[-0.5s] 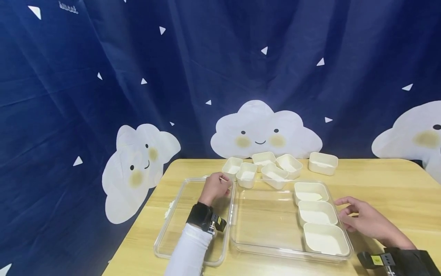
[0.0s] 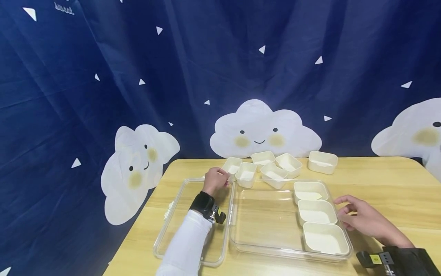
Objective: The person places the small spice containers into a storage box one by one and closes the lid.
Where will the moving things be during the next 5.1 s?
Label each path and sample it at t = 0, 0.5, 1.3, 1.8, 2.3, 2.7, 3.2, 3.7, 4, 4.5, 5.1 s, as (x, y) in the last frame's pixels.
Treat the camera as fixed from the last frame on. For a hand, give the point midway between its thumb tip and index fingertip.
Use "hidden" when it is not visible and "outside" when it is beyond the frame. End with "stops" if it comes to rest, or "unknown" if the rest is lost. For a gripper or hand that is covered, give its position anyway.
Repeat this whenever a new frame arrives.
left hand: (227, 175) (225, 174) (227, 173) (227, 176) (224, 175) (222, 173) (220, 170) (219, 169) (219, 168) (221, 169) (226, 170)

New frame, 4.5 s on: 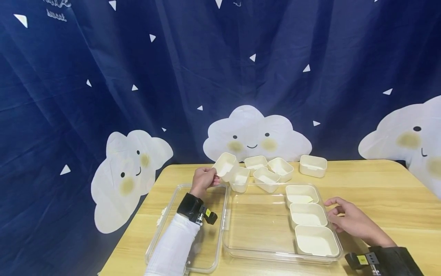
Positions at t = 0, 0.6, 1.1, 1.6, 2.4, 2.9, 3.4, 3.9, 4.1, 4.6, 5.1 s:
small cream spice container: (226, 167) (232, 169) (236, 172) (242, 176) (247, 181) (250, 184) (253, 187) (256, 187) (256, 187) (259, 189) (260, 190)
left hand: (214, 173) (219, 175) (223, 176) (228, 178) (233, 183) (236, 184) (239, 185) (241, 185) (242, 184) (245, 185) (246, 186)

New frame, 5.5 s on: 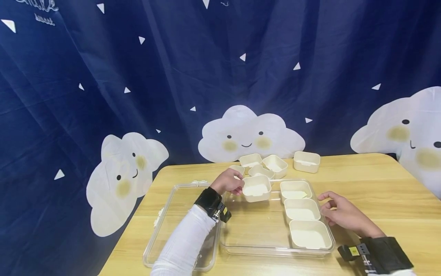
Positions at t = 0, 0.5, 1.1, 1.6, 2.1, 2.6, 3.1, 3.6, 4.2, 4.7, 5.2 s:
small cream spice container: (256, 189) (259, 189) (261, 191) (262, 192) (264, 192) (265, 193) stops
left hand: (243, 185) (246, 186) (248, 186) (249, 187) (251, 187) stops

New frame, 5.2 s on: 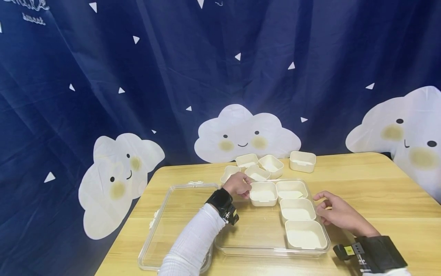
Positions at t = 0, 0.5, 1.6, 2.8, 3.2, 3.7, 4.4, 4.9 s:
left hand: (249, 189) (248, 189) (248, 189) (247, 188) (247, 186) (241, 180) (223, 173) (219, 176)

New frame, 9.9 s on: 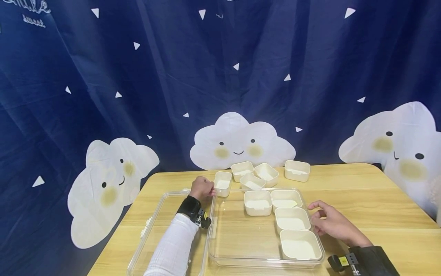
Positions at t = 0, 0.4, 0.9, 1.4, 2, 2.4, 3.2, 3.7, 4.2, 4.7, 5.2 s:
small cream spice container: (222, 183) (222, 182) (222, 181) (221, 181) (219, 179) (218, 177) (219, 175) (220, 175) (221, 176) stops
left hand: (210, 187) (211, 186) (211, 185) (209, 184) (207, 182) (206, 180) (206, 178) (207, 178) (208, 178) stops

